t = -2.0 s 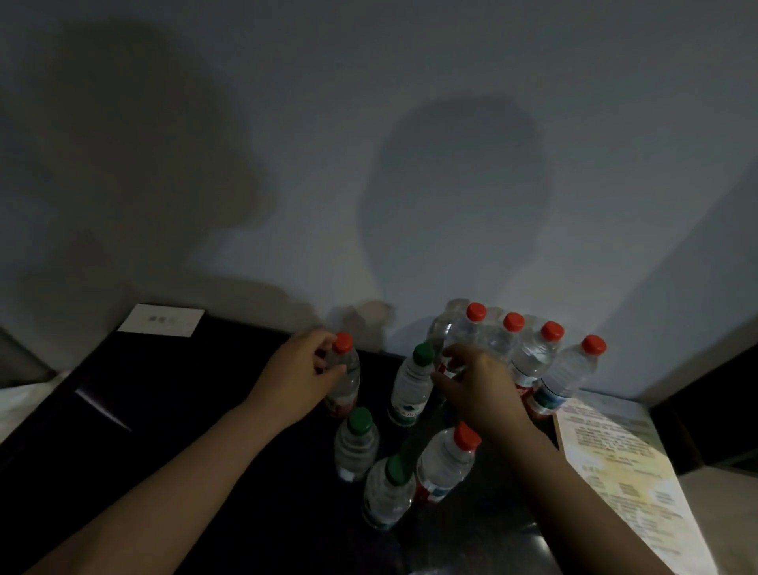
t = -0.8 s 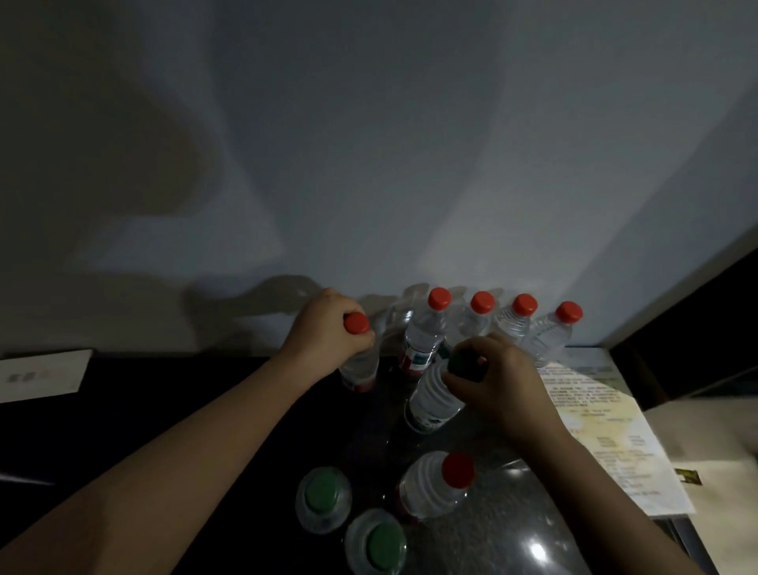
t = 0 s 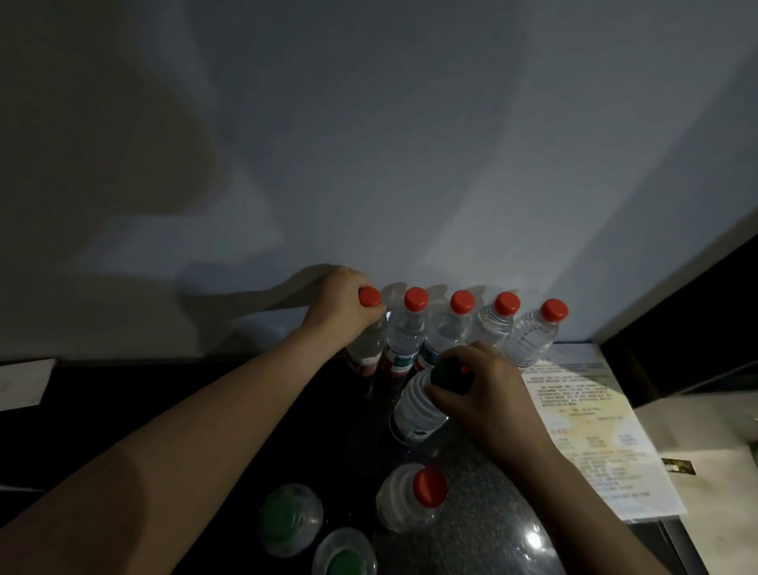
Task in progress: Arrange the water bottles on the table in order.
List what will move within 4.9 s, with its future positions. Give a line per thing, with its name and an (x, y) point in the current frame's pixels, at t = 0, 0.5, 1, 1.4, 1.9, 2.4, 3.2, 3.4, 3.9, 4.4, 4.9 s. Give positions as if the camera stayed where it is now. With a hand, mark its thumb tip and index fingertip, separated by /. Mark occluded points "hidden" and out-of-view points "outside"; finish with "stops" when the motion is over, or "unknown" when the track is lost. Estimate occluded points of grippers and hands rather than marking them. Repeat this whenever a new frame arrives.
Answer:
green-capped water bottle: (422, 404) (393, 395) (308, 360) (303, 340) (322, 337) stops
green-capped water bottle: (289, 519) (289, 519) (289, 519) (289, 519) (289, 519) (289, 519) (292, 523) (293, 521) (271, 514) (254, 393) (279, 337)
red-capped labeled water bottle: (411, 497) (411, 497) (411, 497) (411, 497) (411, 497) (411, 497) (405, 504) (405, 502) (405, 496) (377, 439) (368, 413)
left hand: (381, 311)/(369, 310) (306, 361)/(306, 348) (211, 427)/(208, 418) (191, 421)/(194, 413) (202, 411)/(206, 400) (216, 420)/(219, 412) (298, 533)/(295, 488) (304, 536)/(299, 487) (268, 521)/(264, 491) (253, 382)/(242, 373) (281, 315)/(266, 311)
right hand: (427, 382)/(431, 360) (391, 369)/(395, 347) (302, 329)/(308, 320) (297, 312)/(299, 303) (316, 307)/(321, 299) (322, 336)/(338, 309) (418, 526)/(422, 468) (412, 521)/(420, 462) (404, 499)/(407, 457) (370, 434)/(377, 402) (360, 399)/(364, 374)

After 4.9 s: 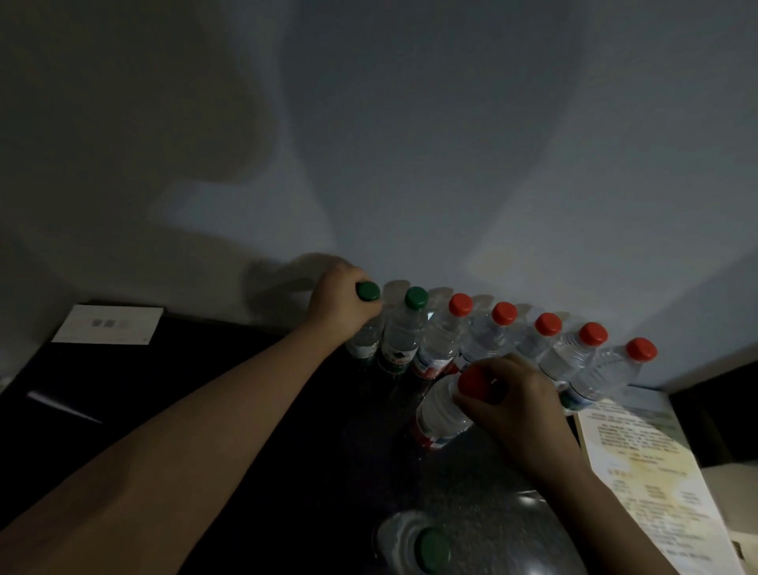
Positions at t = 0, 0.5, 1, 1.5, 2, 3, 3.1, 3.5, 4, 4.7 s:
red-capped labeled water bottle: (447, 410) (438, 408) (396, 397) (314, 335) (314, 314) (326, 320) stops
left hand: (378, 305)/(365, 299) (380, 304)/(369, 287) (303, 416)/(300, 395) (239, 418)/(237, 399) (217, 413)/(216, 395) (235, 404)/(233, 384) (242, 405)/(242, 387) (303, 474)/(311, 444) outside/(408, 536) (442, 571)/(444, 534)
right hand: (457, 394)/(463, 372) (445, 391)/(453, 367) (392, 378)/(396, 350) (307, 310)/(312, 293) (313, 289)/(317, 284) (327, 302)/(331, 273) (346, 330)/(351, 299) (474, 536)/(474, 491) outside outside

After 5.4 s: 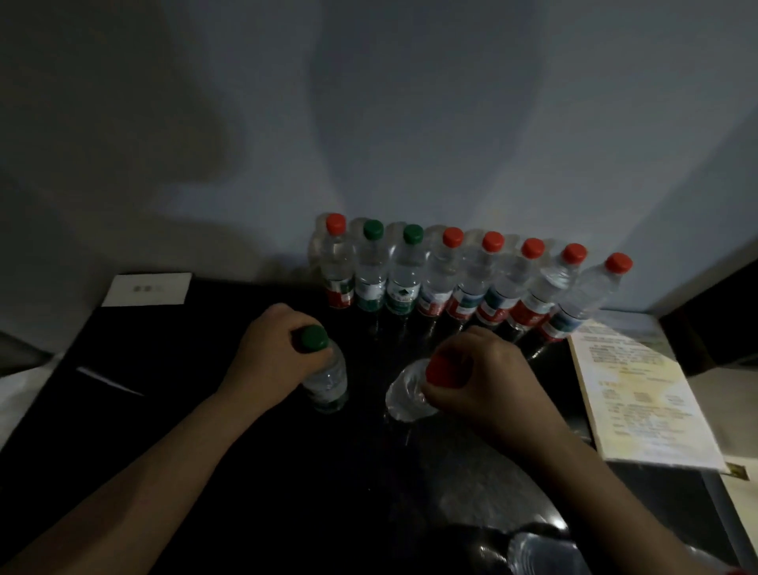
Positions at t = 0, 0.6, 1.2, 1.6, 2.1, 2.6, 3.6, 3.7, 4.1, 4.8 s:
green-capped water bottle: (323, 370) (300, 262) stops
red-capped unlabeled clear bottle: (418, 388) (379, 347) (376, 338) (353, 323) (282, 276) (265, 261) stops
left hand: (331, 354)/(325, 335) (303, 241)/(290, 234) (306, 233)/(298, 219) (276, 266)/(273, 250) (218, 332)/(216, 318) (206, 332)/(202, 319) (239, 322)/(236, 305) (262, 330)/(262, 312) (402, 393)/(407, 372) outside/(658, 549)
right hand: (422, 385)/(430, 359) (371, 323)/(375, 300) (364, 315)/(366, 293) (335, 292)/(338, 270) (259, 246)/(263, 231) (247, 228)/(252, 218) (329, 258)/(335, 243) (359, 286)/(364, 272) (535, 415)/(537, 391) outside

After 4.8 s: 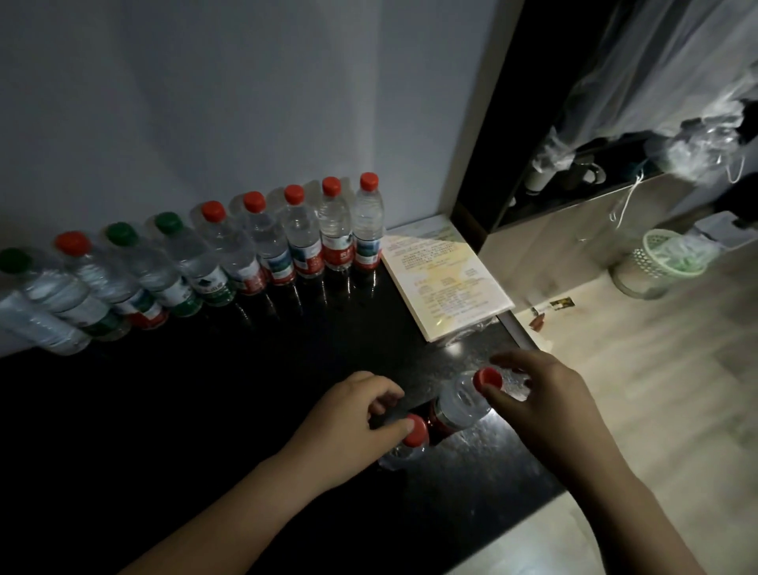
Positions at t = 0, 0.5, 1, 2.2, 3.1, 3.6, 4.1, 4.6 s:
red-capped unlabeled clear bottle: (405, 442) (407, 434) (407, 429) outside outside outside outside outside
red-capped labeled water bottle: (463, 401) (466, 400) (465, 397) outside outside outside outside outside
left hand: (414, 419)/(411, 387) (432, 440)/(430, 405) (427, 434)/(421, 416) outside outside outside outside outside
right hand: (479, 385)/(483, 359) (471, 395)/(475, 364) (467, 390)/(475, 372) outside outside outside outside outside

